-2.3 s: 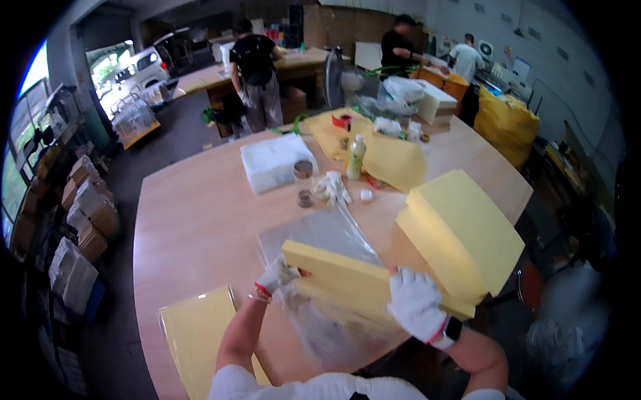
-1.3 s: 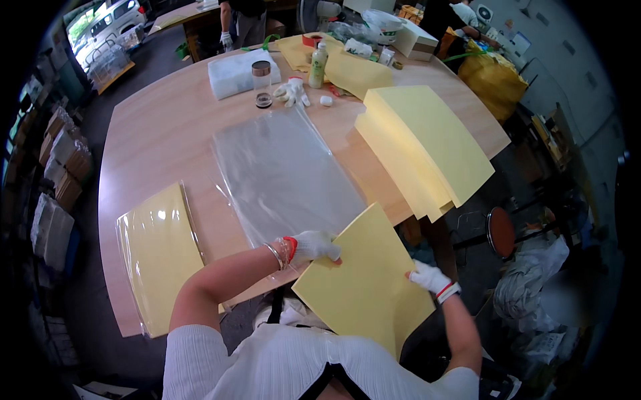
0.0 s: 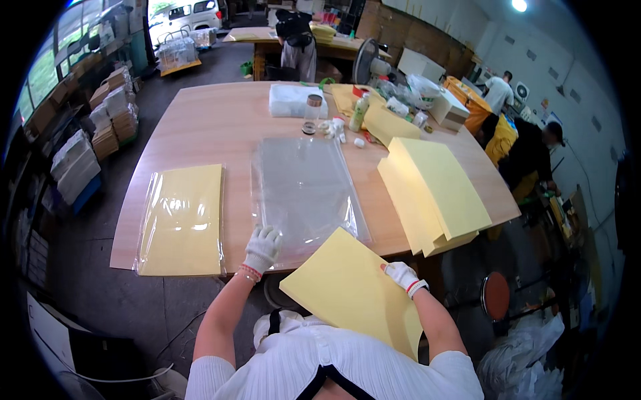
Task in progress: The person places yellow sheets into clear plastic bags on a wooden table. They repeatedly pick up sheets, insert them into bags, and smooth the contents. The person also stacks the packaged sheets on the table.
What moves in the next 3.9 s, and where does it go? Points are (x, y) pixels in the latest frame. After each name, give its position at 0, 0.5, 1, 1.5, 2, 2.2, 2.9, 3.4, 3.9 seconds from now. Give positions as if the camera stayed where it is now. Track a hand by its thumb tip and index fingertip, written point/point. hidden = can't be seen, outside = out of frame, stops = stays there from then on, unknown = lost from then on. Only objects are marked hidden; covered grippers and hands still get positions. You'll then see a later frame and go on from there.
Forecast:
stack of yellow sheets: (353, 292) (344, 282) (345, 261) (343, 256) (333, 234) (332, 237) (323, 231) (328, 234) (317, 222)
clear plastic bag: (306, 198) (310, 198) (302, 195) (306, 195) (312, 183) (308, 187) (296, 187) (316, 206) (314, 223)
left hand: (279, 244)/(279, 238) (272, 232)/(272, 225) (264, 238)/(263, 243) (278, 260)/(276, 259) (285, 204)/(281, 204) (284, 200)/(280, 197) (279, 200)/(274, 195) (293, 229)/(289, 229) (281, 276)/(273, 275)
right hand: (383, 267)/(387, 273) (366, 254)/(372, 260) (376, 241)/(382, 249) (378, 236)/(384, 245) (369, 218)/(373, 230) (370, 216)/(374, 231) (341, 172)/(344, 179) (367, 223)/(372, 233) (366, 267)/(363, 263)

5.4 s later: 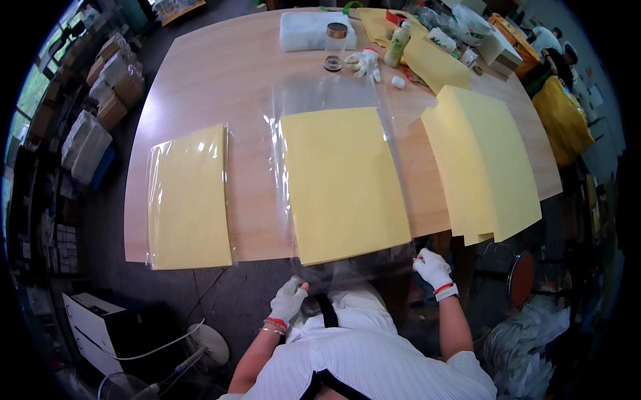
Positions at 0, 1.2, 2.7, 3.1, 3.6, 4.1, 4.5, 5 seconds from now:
stack of yellow sheets: (344, 182) (344, 182) (339, 179) (340, 178) (322, 170) (192, 199) (197, 196) (198, 190)
clear plastic bag: (344, 190) (346, 191) (337, 180) (337, 179) (321, 170) (192, 198) (197, 196) (198, 189)
left hand: (303, 287)/(302, 287) (271, 275)/(268, 265) (300, 278)/(305, 273) (310, 235)/(311, 229) (284, 244)/(277, 227) (154, 256)/(149, 251) (165, 184)/(166, 182) (164, 183)/(155, 176)
right hand: (417, 260)/(422, 259) (442, 293)/(443, 280) (406, 230)/(401, 233) (423, 220)/(409, 227) (376, 201)/(375, 198) (220, 220)/(239, 216) (223, 199)/(238, 199) (403, 234)/(410, 226)

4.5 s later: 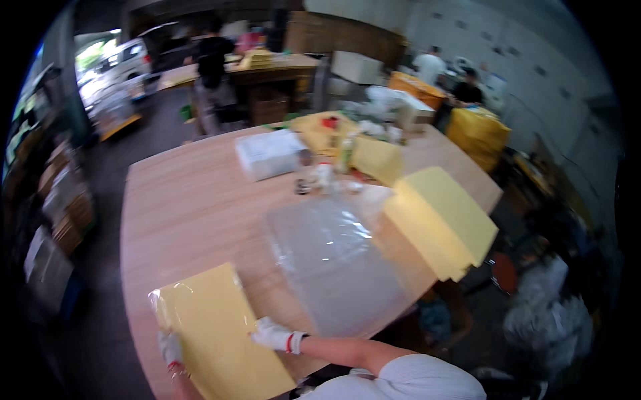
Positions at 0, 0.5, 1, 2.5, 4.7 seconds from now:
stack of yellow sheets: (451, 210) (451, 210) (451, 214) (407, 342) (384, 301)
left hand: (174, 328)/(172, 325) (183, 329)/(168, 322) (336, 300)/(334, 277) (357, 316)/(355, 309) (338, 320)/(345, 314)
right hand: (252, 333)/(262, 329) (415, 302)/(418, 294) (475, 273)/(479, 260) (451, 328)/(445, 333) (418, 276)/(420, 283)

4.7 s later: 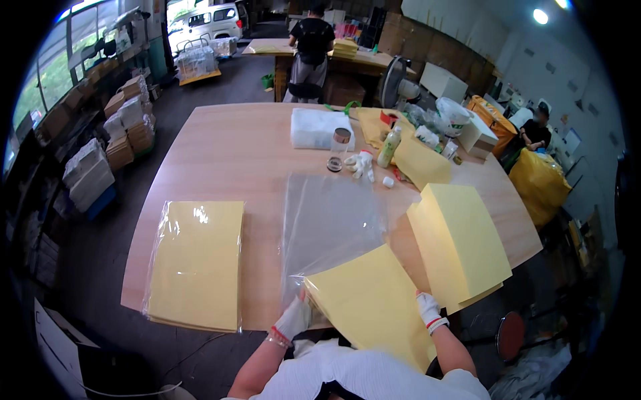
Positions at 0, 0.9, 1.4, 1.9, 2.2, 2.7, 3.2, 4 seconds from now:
stack of yellow sheets: (376, 305) (350, 278) (351, 286) (356, 300) (357, 292) (362, 265) (363, 268) (361, 275)
clear plastic bag: (333, 240) (333, 222) (333, 230) (351, 247) (355, 268) (358, 265) (359, 275) (359, 283)
left hand: (310, 293)/(321, 293) (308, 250)/(302, 241) (295, 255)/(300, 256) (301, 293)/(298, 294) (302, 301)/(299, 304) (306, 323)/(303, 323) (309, 332)/(309, 333) (304, 357)/(315, 360)
right hand: (415, 291)/(416, 301) (382, 231)/(378, 233) (385, 239)/(385, 240) (405, 290)/(405, 291) (406, 304)/(405, 304) (411, 316)/(411, 319) (414, 319)/(413, 323) (317, 363)/(322, 360)

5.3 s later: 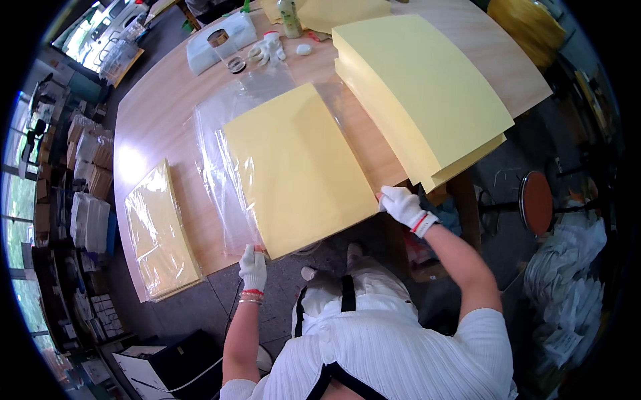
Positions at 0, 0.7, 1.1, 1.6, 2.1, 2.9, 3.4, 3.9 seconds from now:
stack of yellow sheets: (298, 168) (294, 165) (294, 165) (294, 165) (294, 165) (282, 165) (202, 206) (149, 238)
clear plastic bag: (298, 168) (297, 165) (288, 167) (288, 167) (288, 167) (271, 173) (177, 221) (140, 242)
left hand: (258, 248)/(261, 254) (256, 256)/(250, 246) (370, 287)/(349, 244) (365, 279)/(359, 242) (343, 265)/(328, 236) (258, 216)/(261, 212) (192, 255)/(184, 233) (163, 284)/(158, 279)
right hand: (380, 197)/(383, 202) (287, 262)/(287, 256) (294, 263)/(297, 258) (306, 264)/(307, 259) (321, 254)/(323, 250) (373, 173)/(368, 184) (299, 216)/(301, 208) (196, 257)/(212, 244)

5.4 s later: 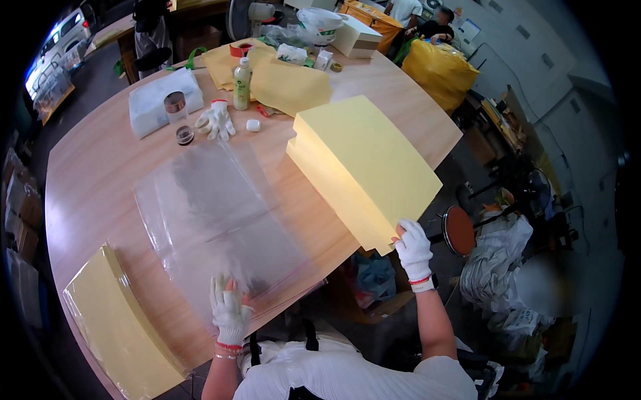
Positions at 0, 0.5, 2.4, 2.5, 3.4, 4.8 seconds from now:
stack of yellow sheets: (371, 163) (375, 157) (383, 141) (379, 146) hidden (342, 284)
darker yellow divider sheets: hidden hidden (310, 180) (262, 154) (296, 102) (287, 105)
left hand: (244, 299)/(232, 282) (244, 318)/(239, 299) (265, 139)/(266, 139) (225, 105)/(227, 102) (262, 99)/(264, 104) (280, 323)/(279, 309)
right hand: (396, 239)/(401, 229) (410, 239)/(413, 223) (457, 193)/(462, 181) (450, 210)/(455, 196) (425, 256)/(421, 243) (396, 277)/(387, 280)

